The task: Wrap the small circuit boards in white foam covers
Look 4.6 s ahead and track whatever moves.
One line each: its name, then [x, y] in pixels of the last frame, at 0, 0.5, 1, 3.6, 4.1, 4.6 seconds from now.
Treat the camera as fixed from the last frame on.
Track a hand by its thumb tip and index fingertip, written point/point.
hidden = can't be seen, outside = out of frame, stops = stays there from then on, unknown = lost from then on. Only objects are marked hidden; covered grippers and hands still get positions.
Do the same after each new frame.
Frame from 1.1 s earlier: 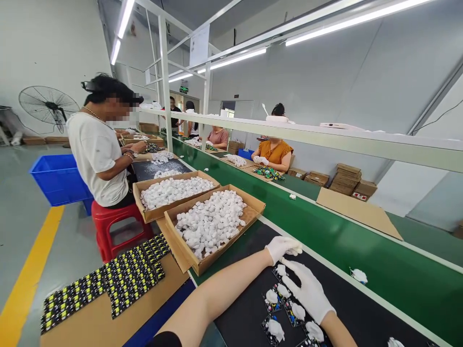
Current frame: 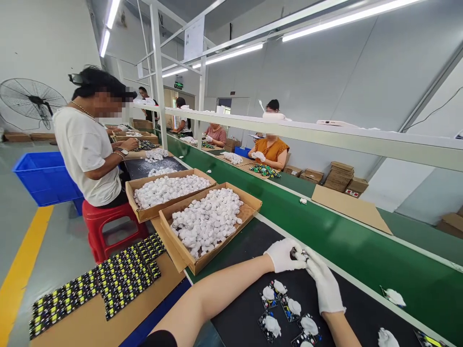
small circuit board with white foam cover: [298, 254] [305, 262] [300, 260] [297, 253] [298, 256] [300, 256]
left hand: [307, 268]/[301, 255] [309, 279]/[311, 254] [303, 269]/[310, 255] [305, 262]/[301, 249] [304, 266]/[303, 251] [303, 264]/[305, 250]

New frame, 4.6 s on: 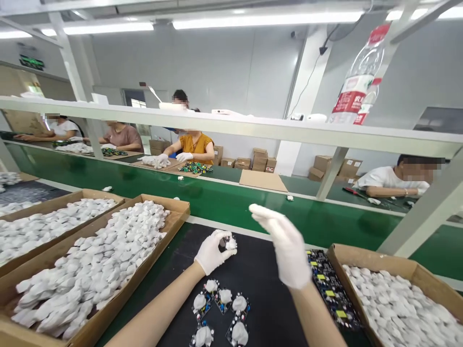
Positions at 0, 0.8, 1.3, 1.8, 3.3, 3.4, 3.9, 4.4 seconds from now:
small circuit board with white foam cover: [229, 243] [230, 253] [233, 254] [230, 251] [232, 255] stops
left hand: [232, 250]/[231, 236] [234, 261]/[239, 244] [236, 261]/[239, 248] [233, 257]/[236, 245] [237, 265]/[237, 250] [238, 265]/[238, 249] stops
right hand: [266, 226]/[258, 217] [233, 246]/[232, 240] [235, 244]/[234, 237] [231, 247]/[230, 234] [233, 244]/[227, 240] [236, 242]/[227, 239] [234, 248]/[231, 237] [234, 248]/[232, 235]

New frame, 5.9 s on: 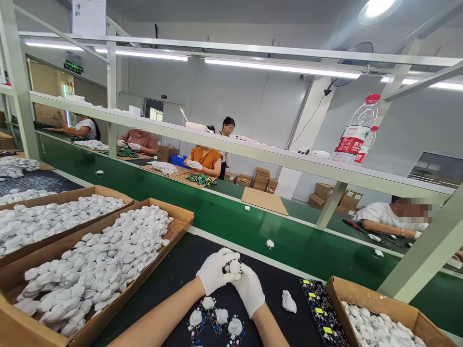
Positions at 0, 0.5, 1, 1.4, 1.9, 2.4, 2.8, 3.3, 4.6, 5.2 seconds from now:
right hand: [238, 260]/[233, 264] [237, 261]/[231, 262] [235, 262]/[228, 262] [226, 268]/[224, 265] [227, 266]/[224, 266] [230, 264]/[226, 269] [234, 263]/[230, 272] [230, 265]/[227, 268] [237, 261]/[232, 270] [231, 264]/[227, 270]

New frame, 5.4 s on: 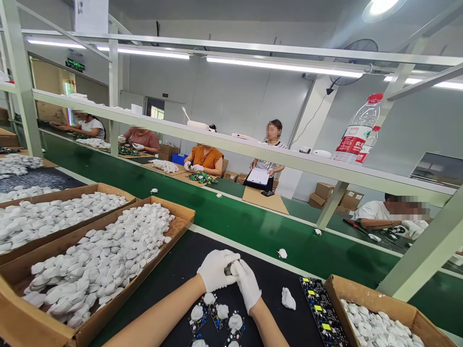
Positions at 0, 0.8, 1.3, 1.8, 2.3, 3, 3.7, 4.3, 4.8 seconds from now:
small circuit board with white foam cover: [232, 269] [231, 270] [233, 270] [236, 270] [237, 271] [242, 273] [245, 242] [259, 247] [259, 247]
small circuit board with white foam cover: [221, 313] [221, 313] [221, 313] [221, 313] [221, 313] [221, 313] [221, 313] [221, 313] [229, 292]
left hand: [237, 278]/[239, 257] [234, 275]/[236, 262] [235, 275]/[236, 262] [233, 277]/[241, 259] [232, 276]/[240, 258] [224, 259]/[233, 256] [223, 261]/[232, 259] stops
right hand: [236, 259]/[230, 265] [229, 264]/[228, 257] [230, 266]/[230, 260] [229, 265]/[233, 270] [231, 267]/[230, 268] [242, 266]/[239, 272] [237, 260]/[239, 245] [226, 306]/[222, 289] [227, 289]/[225, 284]

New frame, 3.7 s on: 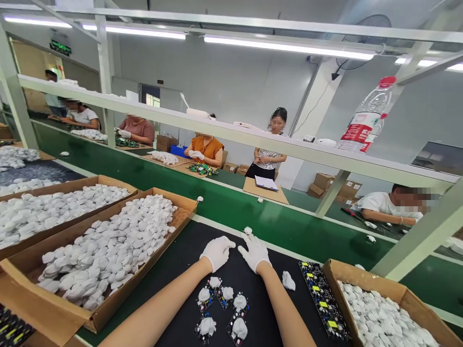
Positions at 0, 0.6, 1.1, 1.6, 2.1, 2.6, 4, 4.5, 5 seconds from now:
small circuit board with white foam cover: [248, 231] [443, 301] stops
small circuit board with white foam cover: [226, 294] [226, 294] [233, 278] [244, 262] [241, 263] [241, 265] [247, 268] stops
left hand: [227, 249]/[235, 248] [228, 249]/[235, 248] [230, 251]/[237, 250] [240, 272]/[245, 253] [240, 273]/[244, 257] [244, 276]/[251, 258] [246, 276]/[250, 262] [247, 275]/[250, 261] [247, 278]/[254, 259]
right hand: [240, 248]/[242, 235] [232, 290]/[227, 274] [232, 275]/[230, 270] [246, 260]/[247, 246] [249, 257]/[243, 247] [245, 263]/[243, 256] [245, 260]/[242, 258] [246, 261]/[241, 249] [251, 257]/[243, 250]

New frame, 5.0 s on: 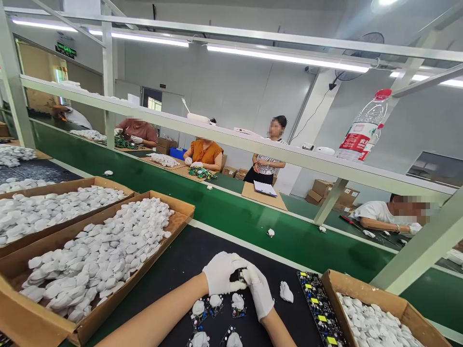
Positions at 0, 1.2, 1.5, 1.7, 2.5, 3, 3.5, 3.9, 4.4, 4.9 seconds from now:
right hand: [248, 264]/[239, 256] [246, 270]/[242, 257] [249, 264]/[241, 256] [244, 271]/[242, 257] [248, 265]/[240, 256] [240, 270]/[238, 256] [241, 269]/[237, 257] [242, 268]/[239, 254] [240, 269]/[238, 256] [243, 267]/[239, 254]

